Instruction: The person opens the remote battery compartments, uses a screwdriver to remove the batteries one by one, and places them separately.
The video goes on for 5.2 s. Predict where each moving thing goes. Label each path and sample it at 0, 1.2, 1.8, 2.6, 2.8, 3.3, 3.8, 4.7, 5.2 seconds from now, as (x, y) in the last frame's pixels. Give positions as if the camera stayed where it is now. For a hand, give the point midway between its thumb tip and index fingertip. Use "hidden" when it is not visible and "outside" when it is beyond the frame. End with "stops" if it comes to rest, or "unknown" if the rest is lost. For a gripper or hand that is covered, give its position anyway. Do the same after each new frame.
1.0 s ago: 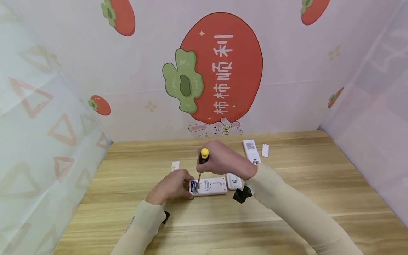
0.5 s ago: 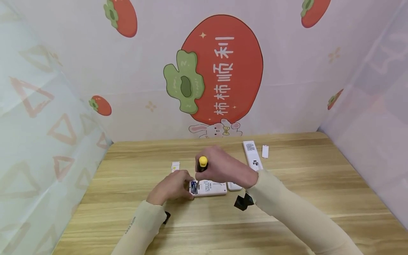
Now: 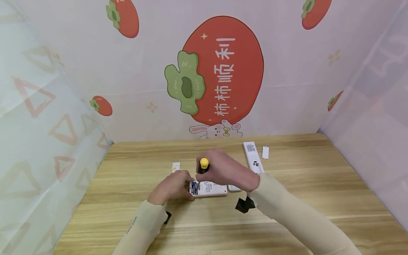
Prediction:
black and yellow screwdriver: (203, 169) (202, 174) (202, 183) (206, 177) (208, 176) (219, 168) (230, 163) (243, 158) (246, 158)
right hand: (196, 178) (195, 181) (196, 189) (198, 184) (200, 183) (210, 176) (220, 169) (235, 161) (238, 160)

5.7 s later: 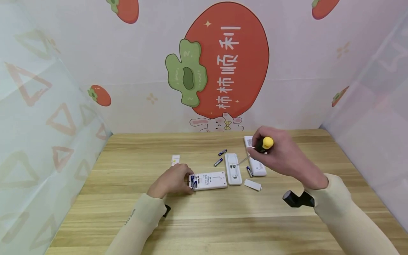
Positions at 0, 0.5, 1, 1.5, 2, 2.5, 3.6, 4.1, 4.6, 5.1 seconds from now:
black and yellow screwdriver: (258, 149) (275, 145) (288, 144) (292, 143) (295, 141) (298, 141) (302, 149) (300, 157) (300, 158) (298, 162)
right hand: (250, 151) (267, 145) (279, 142) (283, 140) (285, 139) (288, 140) (292, 146) (289, 151) (287, 152) (286, 155)

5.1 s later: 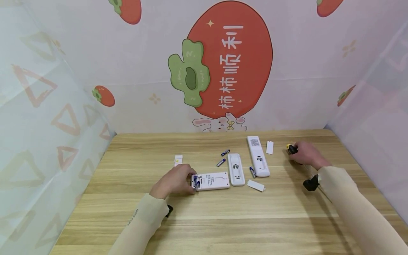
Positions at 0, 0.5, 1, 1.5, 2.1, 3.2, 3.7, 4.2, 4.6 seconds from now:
right hand: (290, 155) (290, 156) (290, 156) (291, 153) (280, 146) (222, 176) (213, 182) stops

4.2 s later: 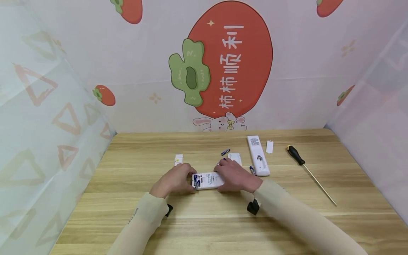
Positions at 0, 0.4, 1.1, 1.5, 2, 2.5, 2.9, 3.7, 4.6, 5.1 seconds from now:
small blue battery: (198, 184) (198, 184) (199, 188) (202, 190) (207, 191) (212, 189) (213, 189) (214, 188) (221, 183) (222, 184)
left hand: (194, 186) (194, 186) (193, 176) (198, 176) (199, 174) (196, 172) (195, 169) (208, 168) (202, 178) (202, 179)
right hand: (213, 181) (212, 181) (212, 180) (211, 176) (209, 168) (205, 165) (206, 164) (231, 167) (240, 167) (241, 167)

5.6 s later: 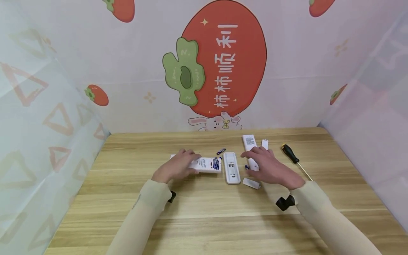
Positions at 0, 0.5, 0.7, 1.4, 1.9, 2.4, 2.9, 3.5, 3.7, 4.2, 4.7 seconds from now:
white remote with printed text: (203, 165) (207, 155) (205, 152) (203, 146) (200, 152) (201, 165) (202, 173) stops
small blue battery: (217, 162) (216, 148) (214, 145) (203, 138) stops
left hand: (197, 165) (200, 157) (199, 156) (197, 146) (196, 155) (194, 169) (195, 174) (196, 177) stops
right hand: (241, 166) (243, 166) (243, 166) (241, 165) (241, 166) (242, 166) (243, 166) (247, 165) (252, 163) (274, 149) (284, 148)

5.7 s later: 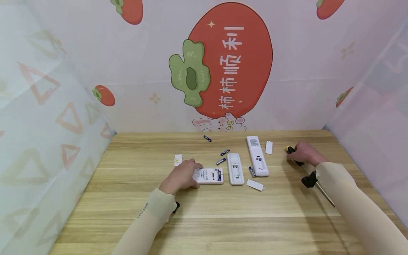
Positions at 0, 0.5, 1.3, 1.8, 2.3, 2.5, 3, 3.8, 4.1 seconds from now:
black and yellow screwdriver: (301, 164) (300, 164) (296, 154) (288, 147) (287, 144) (284, 144) (278, 140) (262, 142) (257, 144)
right hand: (289, 159) (291, 159) (285, 148) (279, 141) (279, 134) (278, 132) (278, 126) (267, 129) (261, 132)

